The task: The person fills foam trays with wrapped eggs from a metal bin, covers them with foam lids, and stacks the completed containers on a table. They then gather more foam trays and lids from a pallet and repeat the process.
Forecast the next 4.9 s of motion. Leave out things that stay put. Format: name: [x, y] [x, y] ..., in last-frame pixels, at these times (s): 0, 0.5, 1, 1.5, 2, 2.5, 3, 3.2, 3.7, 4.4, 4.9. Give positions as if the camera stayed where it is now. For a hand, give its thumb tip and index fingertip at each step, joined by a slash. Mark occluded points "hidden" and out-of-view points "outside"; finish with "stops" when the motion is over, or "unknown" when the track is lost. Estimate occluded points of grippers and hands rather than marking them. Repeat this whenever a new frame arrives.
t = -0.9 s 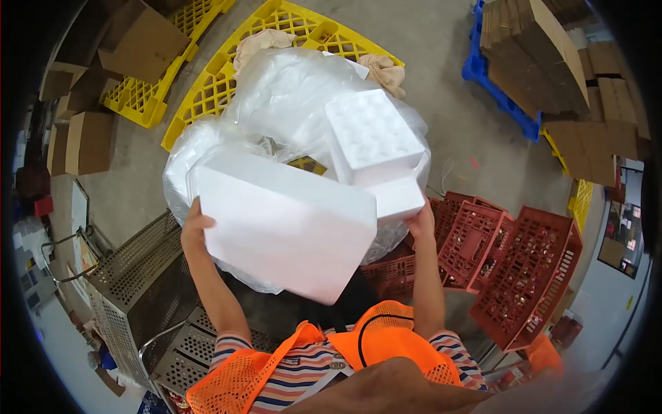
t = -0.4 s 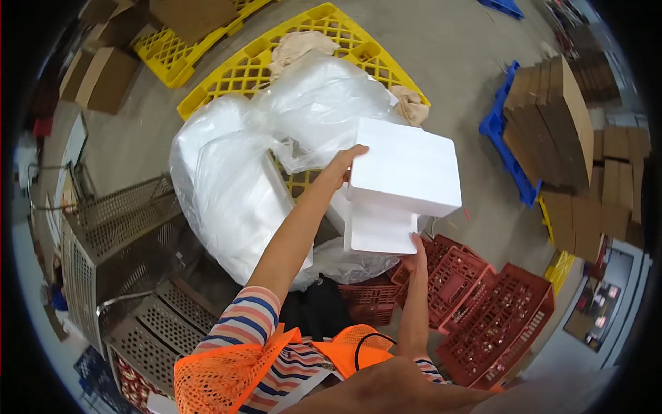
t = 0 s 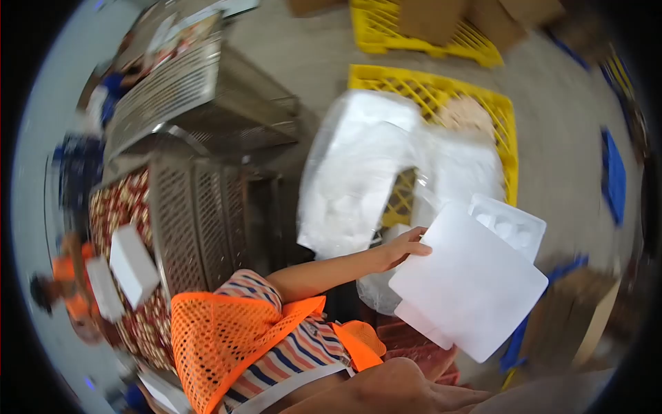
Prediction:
stack of white foam trays: [471, 277] [100, 259] [148, 351] [154, 346] [154, 346] [154, 346] [154, 346] [154, 346] [154, 346] [137, 350] [151, 347]
flat white foam lid: [499, 199] [499, 199] [499, 199] [499, 199] [499, 199] [499, 199] [491, 188] [509, 181] [509, 238] [99, 237] [92, 234]
left hand: [429, 252]/[432, 232] [112, 331]/[115, 310] [155, 386]/[158, 376] [110, 294]/[91, 288] [477, 214]/[487, 199] [478, 212]/[487, 199] [477, 212]/[484, 198] [478, 212]/[486, 197] [472, 223]/[483, 191] [165, 340]/[147, 332] [176, 371]/[162, 359]
right hand: [466, 327]/[474, 323] [195, 191]/[199, 159] [142, 339]/[128, 325] [292, 257]/[290, 244] [496, 270]/[497, 267] [499, 220]/[503, 219] [486, 210]/[492, 209] [505, 206]/[508, 206] [505, 279]/[513, 277] [124, 268]/[119, 237] [101, 238]/[100, 223]

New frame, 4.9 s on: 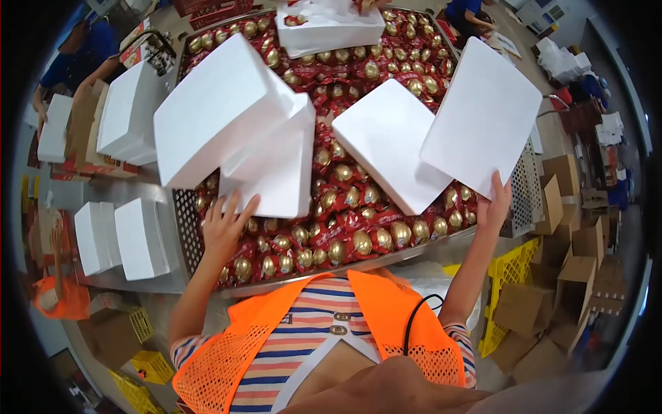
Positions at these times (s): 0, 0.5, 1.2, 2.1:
flat white foam lid: [481, 116] [486, 85] [338, 63] [321, 92]
white foam tray: [391, 145] [391, 145] [399, 178] [363, 174]
white foam container lid: [391, 143] [391, 143] [401, 179] [417, 149]
left hand: [234, 217]/[258, 196] [361, 165]/[352, 136] [368, 182]/[338, 168] [351, 172]/[339, 151]
right hand: [495, 173]/[499, 160] [498, 143]/[508, 130] [381, 81]/[377, 54] [471, 143]/[478, 120]

